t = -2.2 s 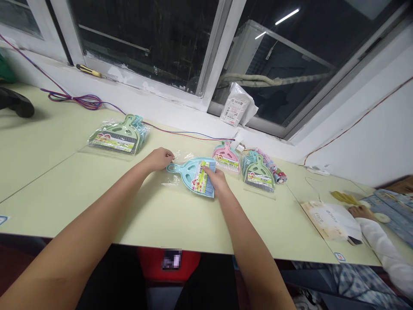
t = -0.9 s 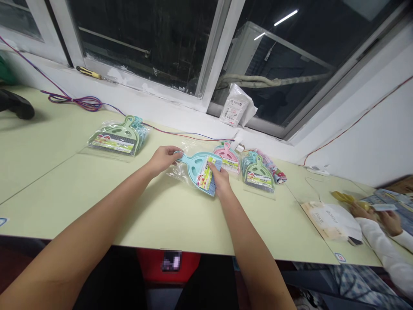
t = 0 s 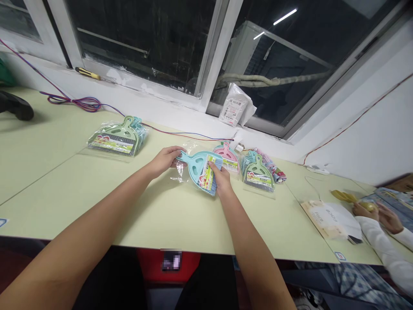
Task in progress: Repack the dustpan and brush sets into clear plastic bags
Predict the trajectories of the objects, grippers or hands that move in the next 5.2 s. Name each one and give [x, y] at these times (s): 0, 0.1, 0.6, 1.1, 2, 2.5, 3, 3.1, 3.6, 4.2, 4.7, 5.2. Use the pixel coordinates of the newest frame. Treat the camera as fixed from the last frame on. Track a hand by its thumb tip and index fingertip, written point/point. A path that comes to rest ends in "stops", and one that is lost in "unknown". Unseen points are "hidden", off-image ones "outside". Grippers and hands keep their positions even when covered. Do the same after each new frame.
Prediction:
blue dustpan and brush set: [201, 170] [201, 170] [197, 164] [197, 164] [196, 163] [193, 160] [194, 161] [193, 161] [193, 161] [197, 165] stops
left hand: [184, 152]/[186, 152] [183, 152]/[186, 152] [176, 152]/[179, 151] [176, 153]/[179, 152] [175, 152]/[178, 150] [170, 149]/[174, 149] [170, 150]/[173, 148] [171, 150]/[174, 148] [171, 149]/[175, 148] [175, 150]/[179, 150] stops
right hand: [209, 162]/[211, 163] [209, 162]/[212, 163] [210, 169]/[210, 162] [208, 171]/[210, 162] [214, 164]/[217, 163] [214, 167]/[220, 164] [220, 164]/[220, 162] [214, 166]/[213, 164] [207, 167]/[209, 168] [206, 165]/[209, 171] [207, 164]/[207, 169] [207, 164]/[205, 168]

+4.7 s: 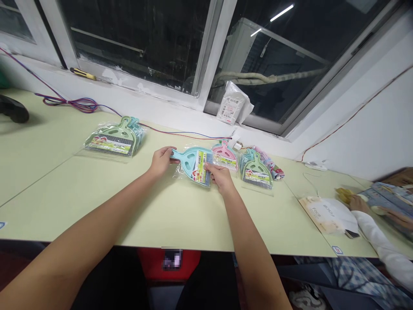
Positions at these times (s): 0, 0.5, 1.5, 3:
right hand: [205, 163]/[205, 168] [205, 163]/[203, 167] [207, 162]/[206, 167] [213, 164]/[215, 167]

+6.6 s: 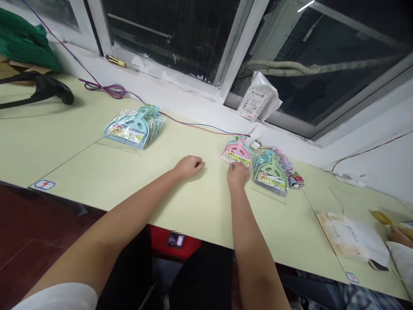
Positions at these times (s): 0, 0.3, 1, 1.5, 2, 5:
pink dustpan and brush set: [237, 153] [228, 158] [211, 171] [212, 172] [208, 171] [207, 172]
clear plastic bag: [237, 155] [227, 158] [210, 172] [210, 174] [207, 173] [207, 174]
left hand: [205, 163]/[200, 170] [198, 151]/[197, 155] [199, 160]/[201, 155] [200, 159]/[202, 155] [196, 159]/[200, 153] [198, 158]/[201, 150]
right hand: [232, 167]/[231, 165] [219, 168]/[217, 169] [165, 251]/[164, 250] [171, 271]/[174, 273] [223, 164]/[224, 165] [228, 159]/[228, 156]

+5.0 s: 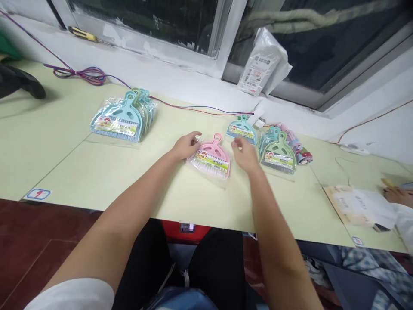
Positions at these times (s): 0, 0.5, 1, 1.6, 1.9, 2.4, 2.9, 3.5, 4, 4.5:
pink dustpan and brush set: [212, 158] [209, 161] [205, 163] [204, 165] [204, 169] [204, 167] [201, 164] [206, 165] [203, 163] [207, 165]
clear plastic bag: [211, 160] [209, 163] [205, 165] [205, 166] [204, 167] [204, 165] [201, 162] [206, 162] [203, 159] [206, 161]
left hand: [200, 145]/[202, 135] [200, 141]/[200, 142] [199, 134]/[193, 131] [198, 136]/[196, 137] [198, 136]/[197, 141] [199, 139]/[196, 141] [188, 133]/[190, 137] [201, 140]/[195, 141] [189, 133]/[191, 138] [197, 138]/[192, 144]
right hand: [233, 141]/[233, 139] [224, 150]/[225, 147] [216, 152]/[218, 145] [216, 151]/[219, 145] [217, 151]/[220, 145] [218, 150]/[221, 145] [217, 152]/[219, 148] [219, 148]/[221, 146] [221, 152]/[219, 151] [221, 148]/[222, 147]

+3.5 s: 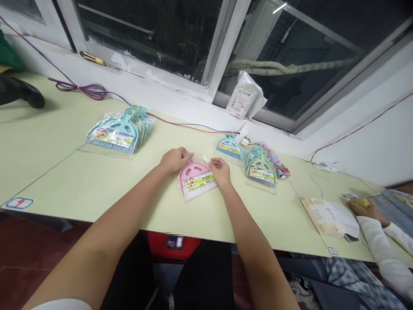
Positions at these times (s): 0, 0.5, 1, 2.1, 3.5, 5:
pink dustpan and brush set: [196, 178] [194, 176] [198, 178] [197, 177] [198, 180] [194, 169]
clear plastic bag: [196, 175] [194, 173] [197, 174] [195, 172] [195, 171] [183, 161]
left hand: [192, 155]/[187, 156] [182, 148]/[184, 153] [189, 153]/[184, 159] [186, 151]/[184, 156] [187, 152]/[186, 159] [177, 144]/[174, 155]

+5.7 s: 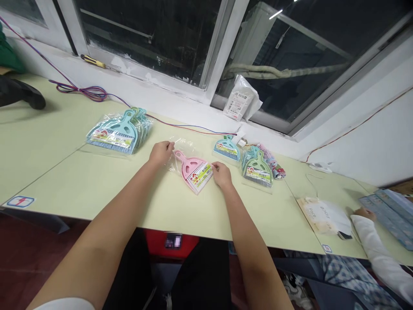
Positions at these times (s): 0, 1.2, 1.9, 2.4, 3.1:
pink dustpan and brush set: [196, 172] [207, 176] [207, 175] [206, 175] [204, 173]
clear plastic bag: [181, 157] [171, 156] [171, 156] [168, 156] [162, 150]
left hand: [173, 143]/[174, 150] [176, 153]/[170, 145] [176, 154]/[169, 145] [174, 152]/[162, 143] [193, 161]/[190, 163]
right hand: [213, 167]/[210, 167] [225, 169]/[220, 167] [224, 168]/[220, 166] [212, 169]/[217, 168] [214, 167]/[217, 165]

